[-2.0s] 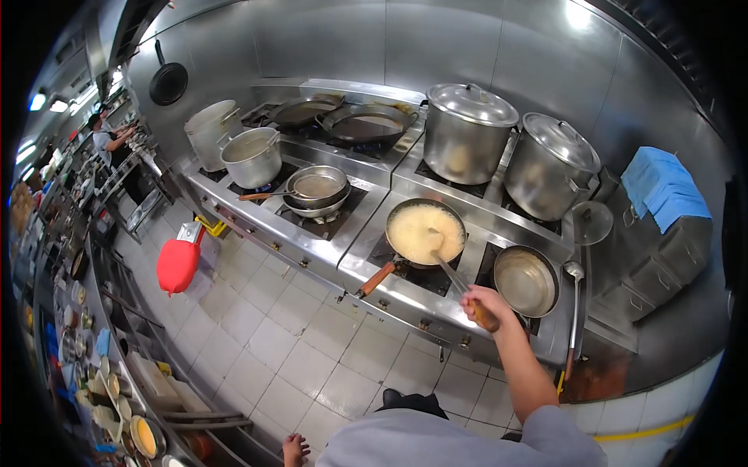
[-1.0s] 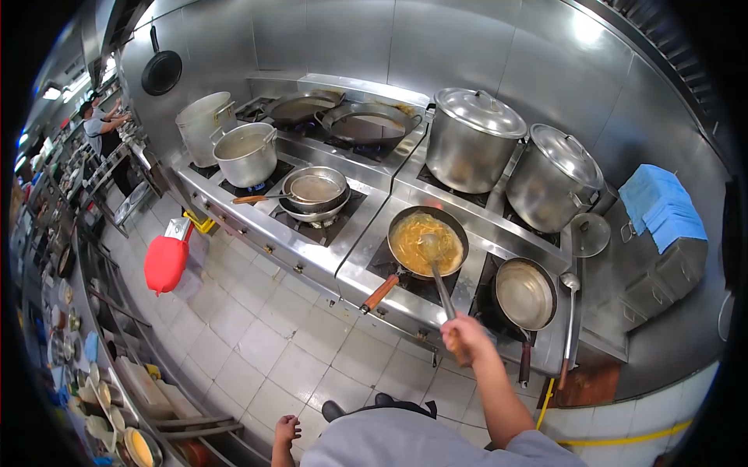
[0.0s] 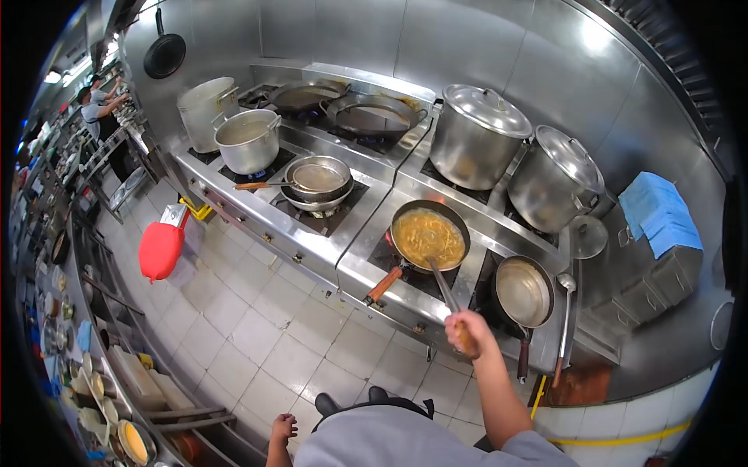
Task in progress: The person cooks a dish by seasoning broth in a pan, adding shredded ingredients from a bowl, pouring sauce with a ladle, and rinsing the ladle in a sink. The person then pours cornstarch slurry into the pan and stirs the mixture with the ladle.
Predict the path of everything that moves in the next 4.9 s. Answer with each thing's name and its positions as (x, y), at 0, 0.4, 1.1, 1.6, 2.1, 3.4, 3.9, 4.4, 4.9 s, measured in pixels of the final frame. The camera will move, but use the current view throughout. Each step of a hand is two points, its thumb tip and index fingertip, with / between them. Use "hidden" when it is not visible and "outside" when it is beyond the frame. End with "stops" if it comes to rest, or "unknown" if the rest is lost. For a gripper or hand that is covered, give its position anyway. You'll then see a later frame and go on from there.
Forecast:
long steel ladle with wooden handle: (446, 293) (443, 282) (445, 280) (447, 286) (446, 279) (446, 291) (451, 270) (446, 292) (485, 274)
right hand: (453, 315)/(449, 308) (455, 307)/(448, 297) (451, 308)/(448, 296) (442, 318)/(446, 302) (453, 308)/(449, 297) (450, 313)/(447, 306) (451, 304)/(451, 288) (459, 317)/(451, 307) (486, 311)/(484, 287)

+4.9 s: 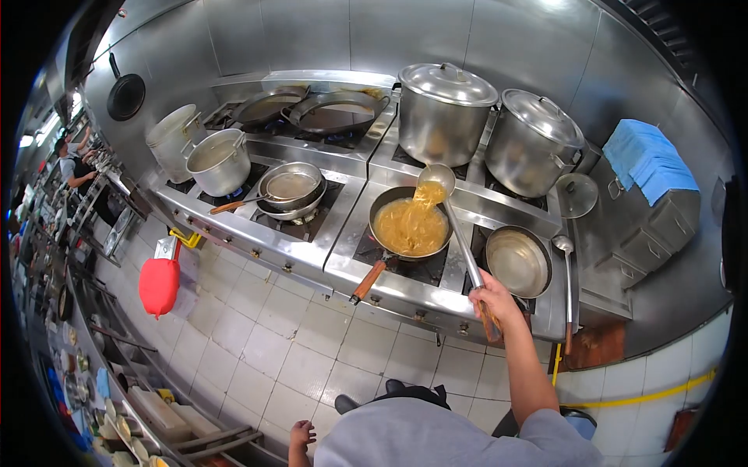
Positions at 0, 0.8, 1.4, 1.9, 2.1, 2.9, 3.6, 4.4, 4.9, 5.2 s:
long steel ladle with wooden handle: (466, 253) (458, 276) (467, 259) (463, 246) (446, 291) outside outside (213, 400) (435, 264) (443, 280)
left hand: (310, 419)/(308, 418) (320, 426)/(318, 425) (337, 438)/(335, 437) (315, 439)/(315, 437) (302, 450)/(303, 449) outside outside outside (307, 458)/(309, 458) (312, 455)/(313, 455)
right hand: (473, 291)/(468, 267) (471, 301)/(468, 297) (484, 303)/(476, 279) (469, 310)/(477, 282) (448, 325)/(449, 301) outside outside (279, 430)/(267, 418) (443, 302)/(440, 292) (458, 298)/(458, 299)

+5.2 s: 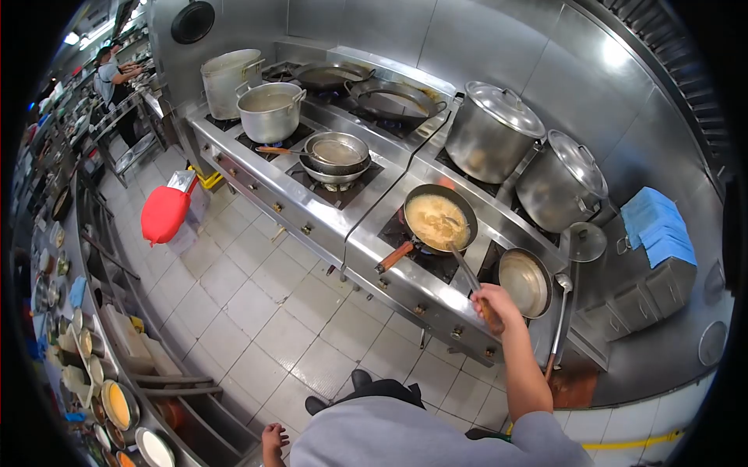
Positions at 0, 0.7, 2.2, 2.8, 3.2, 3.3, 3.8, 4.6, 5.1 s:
long steel ladle with wooden handle: (467, 271) (449, 261) (451, 266) (446, 272) (455, 271) (458, 263) stops
steel bowl of white cornstarch slurry: (154, 448) (154, 448) (155, 450) (153, 427) (203, 357) (230, 332) (365, 225) (424, 194) (431, 186)
left hand: (278, 421)/(279, 422) (193, 448)/(195, 443) (165, 462)/(167, 458) (162, 445)/(162, 440) (200, 384)/(198, 379) (221, 360)/(218, 355) (343, 241)/(337, 241) (405, 199)/(399, 198) (415, 189)/(408, 188)
right hand: (477, 291)/(476, 292) (450, 278)/(450, 279) (453, 279)/(452, 279) (446, 292)/(446, 290) (456, 289)/(452, 286) (461, 283)/(457, 279) (458, 291)/(458, 281) (453, 291)/(455, 279) (459, 288)/(451, 277)

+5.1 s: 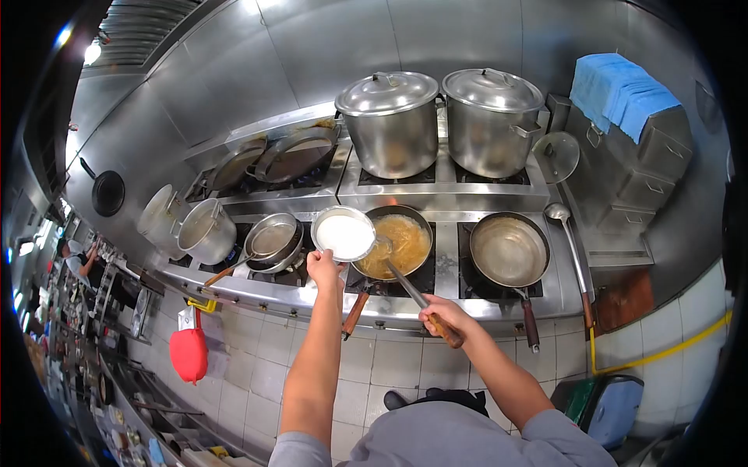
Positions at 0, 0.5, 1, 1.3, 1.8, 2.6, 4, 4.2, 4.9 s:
right hand: (422, 315)/(415, 304) (416, 323)/(417, 311) (426, 314)/(418, 304) (426, 316)/(422, 301) (428, 313)/(429, 289) (425, 326)/(429, 299) (429, 320)/(432, 294) (429, 314)/(427, 298) (429, 312)/(424, 302)

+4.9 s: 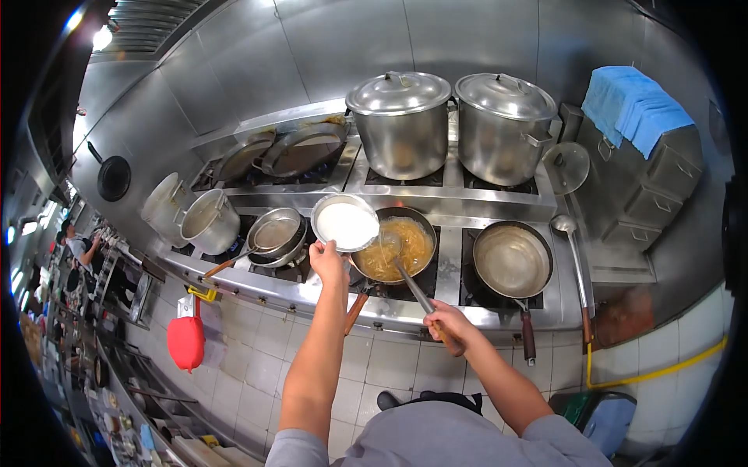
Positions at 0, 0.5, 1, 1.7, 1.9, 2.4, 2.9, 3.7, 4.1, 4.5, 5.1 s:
long steel ladle with wooden handle: (415, 288) (421, 289) (422, 293) (424, 294) (417, 284) (420, 305) (400, 307) (425, 296) (417, 305) (426, 275) (412, 272)
steel bowl of white cornstarch slurry: (345, 223) (346, 225) (344, 236) (249, 365) (242, 434) outside outside outside stops
left hand: (333, 239)/(326, 244) (335, 240)/(327, 244) (334, 256)/(330, 256) (253, 398)/(251, 396) (256, 455)/(254, 454) outside outside (347, 461)/(348, 461) (360, 453)/(362, 452) (344, 438)/(344, 438) (333, 453)/(332, 453)
right hand: (427, 319)/(423, 308) (428, 327)/(429, 311) (436, 319)/(432, 315) (441, 318)/(434, 307) (434, 319)/(430, 303) (428, 316)/(422, 310) (413, 320)/(413, 314) (431, 318)/(429, 306) (436, 328)/(426, 318) (440, 319)/(436, 291) (425, 309)/(425, 283)

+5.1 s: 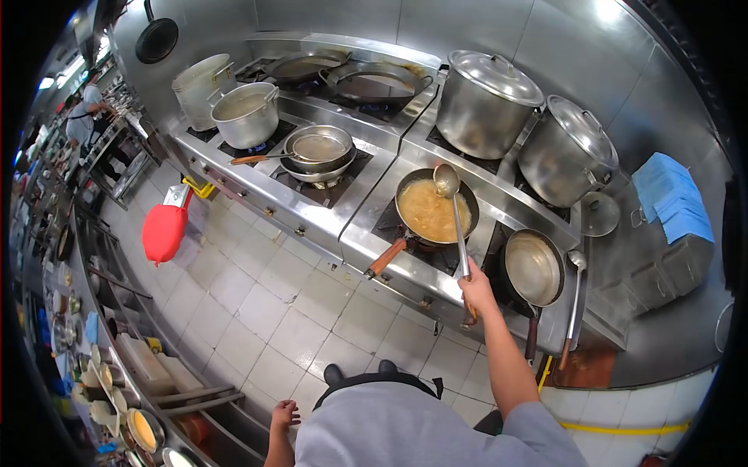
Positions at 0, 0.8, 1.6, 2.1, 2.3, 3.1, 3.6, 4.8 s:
long steel ladle with wooden handle: (460, 239) (480, 261) (465, 260) (452, 256) (448, 260) (446, 254) (442, 266) (448, 252)
right hand: (461, 279)/(467, 255) (484, 303)/(481, 280) (477, 286)/(471, 279) (448, 286)/(448, 275) (455, 285)/(446, 275) (451, 286)/(449, 273) (437, 296)/(438, 283) (451, 284)/(450, 271)

